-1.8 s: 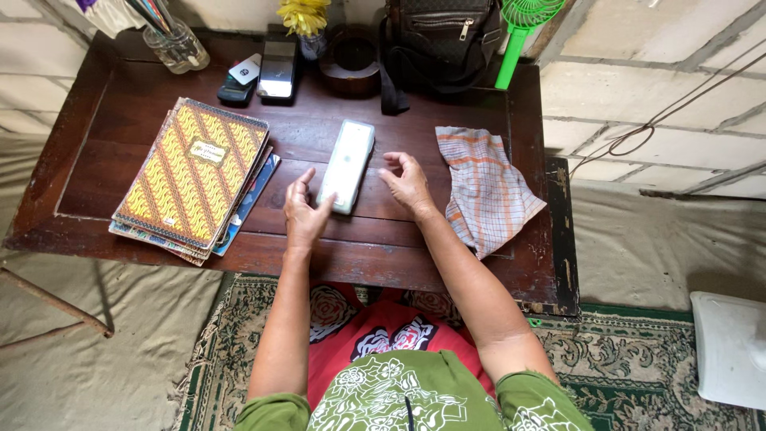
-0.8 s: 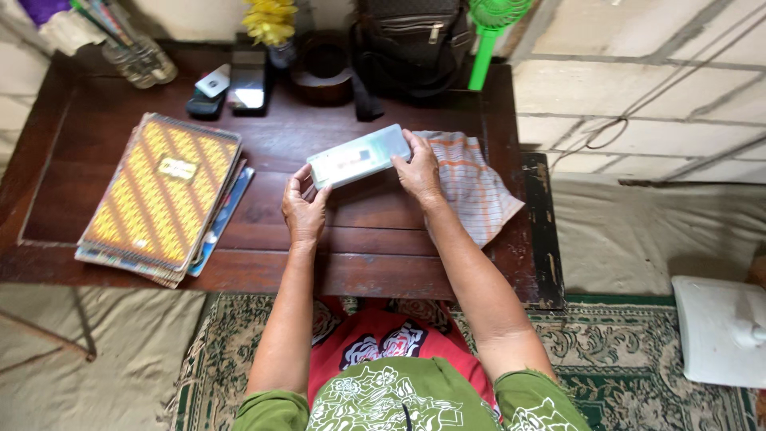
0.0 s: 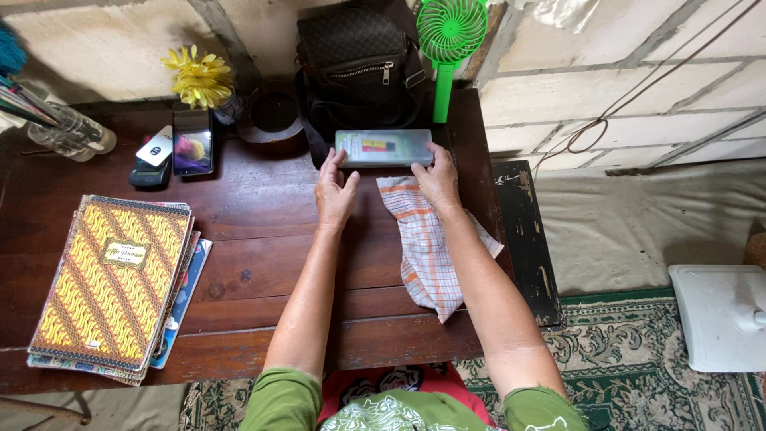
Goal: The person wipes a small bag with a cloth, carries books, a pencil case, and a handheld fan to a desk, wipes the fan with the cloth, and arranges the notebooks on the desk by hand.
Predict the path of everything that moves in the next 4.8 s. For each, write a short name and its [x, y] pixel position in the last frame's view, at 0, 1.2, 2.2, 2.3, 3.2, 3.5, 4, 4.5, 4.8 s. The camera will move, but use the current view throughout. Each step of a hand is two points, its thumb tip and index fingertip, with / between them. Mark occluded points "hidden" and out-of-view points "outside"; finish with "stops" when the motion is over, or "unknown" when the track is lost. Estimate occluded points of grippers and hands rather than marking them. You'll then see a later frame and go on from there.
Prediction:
yellow batik notebook: [113, 281] [113, 281] [118, 271] [121, 270] [198, 265] [243, 250] [293, 232] [313, 224] [322, 228]
left hand: [356, 174]/[341, 150] [211, 275]/[192, 257] [89, 305]/[23, 306] [95, 306]/[40, 307] [205, 305]/[144, 306] [248, 298]/[190, 292] [254, 277]/[239, 264] [273, 270]/[273, 263] [287, 271]/[264, 243]
right hand: [414, 165]/[429, 143] [281, 237]/[283, 212] [171, 290]/[190, 248] [172, 289]/[193, 247] [244, 261]/[251, 239] [288, 250]/[292, 228] [338, 235]/[343, 223] [361, 234]/[358, 223] [372, 243]/[373, 223]

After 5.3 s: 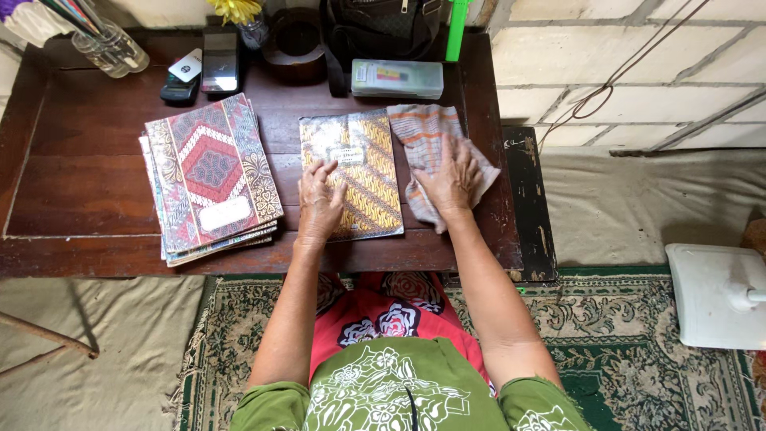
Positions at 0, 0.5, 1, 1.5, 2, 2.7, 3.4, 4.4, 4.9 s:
white and orange checked cloth: [440, 158] [370, 157] [315, 163] [162, 184] [114, 192] stops
yellow batik notebook: [351, 175] [351, 175] [351, 175] [351, 175] [351, 175] [344, 171] [374, 142] [434, 165] [461, 154]
left hand: [343, 185]/[334, 162] [353, 164]/[329, 136] [325, 191]/[293, 152] [173, 212]/[120, 183] [204, 207]/[183, 192] [316, 188]/[305, 167] [325, 159]/[323, 144] [407, 201]/[394, 161] [442, 222]/[433, 160]
right hand: [415, 177]/[450, 132] [380, 168]/[393, 138] [315, 162]/[312, 141] [229, 170]/[230, 160] [259, 178]/[262, 159] [363, 169]/[378, 147] [414, 141]/[418, 126] [451, 181]/[469, 159] [474, 175]/[497, 154]

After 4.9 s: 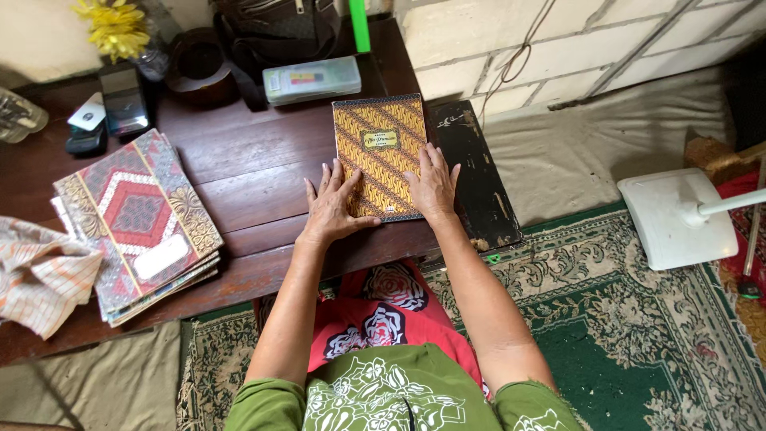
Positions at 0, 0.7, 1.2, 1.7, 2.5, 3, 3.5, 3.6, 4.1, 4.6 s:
red diamond-pattern notebook: [138, 215] [138, 215] [138, 215] [138, 215] [123, 231] [171, 203] [193, 173] [216, 198] [208, 183] [213, 185]
left hand: [381, 231]/[359, 169] [385, 211]/[360, 159] [383, 208]/[356, 161] [316, 210]/[282, 174] [150, 287]/[103, 283] [193, 260]/[142, 252] [186, 227]/[172, 214] [188, 221]/[179, 212] [184, 216]/[190, 209] [203, 223]/[180, 207]
right hand: [406, 174]/[423, 147] [408, 160]/[423, 133] [407, 158]/[419, 133] [366, 163]/[379, 138] [191, 247]/[197, 211] [247, 215]/[246, 189] [264, 188]/[271, 159] [273, 185]/[279, 158] [278, 177]/[271, 165] [290, 177]/[289, 150]

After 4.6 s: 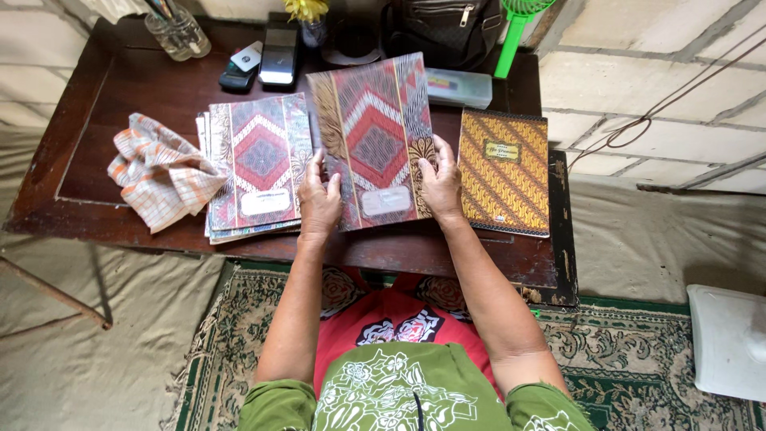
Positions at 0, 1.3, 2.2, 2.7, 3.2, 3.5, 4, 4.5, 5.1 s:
red diamond-pattern notebook: [373, 141] [394, 222] stops
red diamond-pattern notebook: [260, 160] [311, 148] [404, 132] [389, 133] [382, 167] [375, 162] stops
blue batik notebook: hidden [262, 164] [262, 164] [262, 164] [262, 164] [262, 164] [283, 162] [338, 153] [354, 154]
left hand: [333, 172]/[321, 151] [304, 210]/[265, 182] [346, 173]/[351, 156] [346, 182]/[340, 158] [318, 188]/[314, 172] [271, 202]/[259, 187] [280, 211]/[264, 194] [303, 196]/[285, 172] [281, 191]/[254, 170]
right hand: [422, 159]/[430, 134] [352, 174]/[358, 152] [448, 163]/[444, 154] [437, 167]/[441, 147] [394, 178]/[396, 163] [339, 181]/[345, 161] [311, 183]/[318, 146] [376, 163]/[390, 130] [329, 187]/[326, 163]

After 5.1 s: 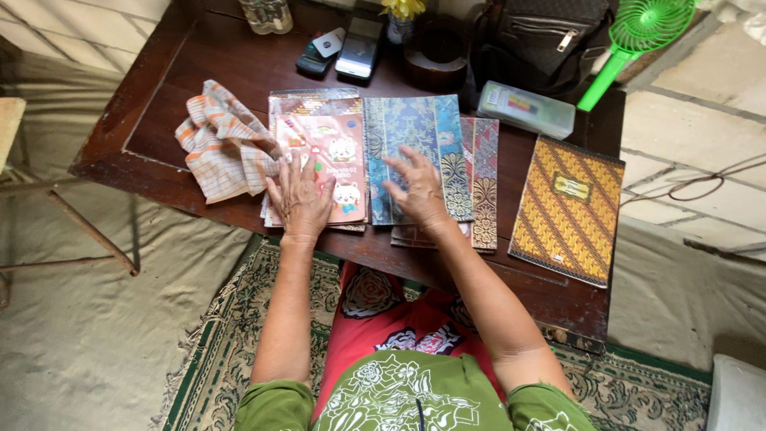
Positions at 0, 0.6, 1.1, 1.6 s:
pink cartoon notebook: [320, 168] [318, 168] [316, 163] [307, 150]
left hand: [336, 181]/[314, 155] [307, 188]/[268, 170] [291, 181]/[269, 164] [280, 170]/[258, 153]
right hand: [383, 186]/[386, 162] [337, 202]/[359, 153] [338, 203]/[356, 148] [359, 163]/[377, 126]

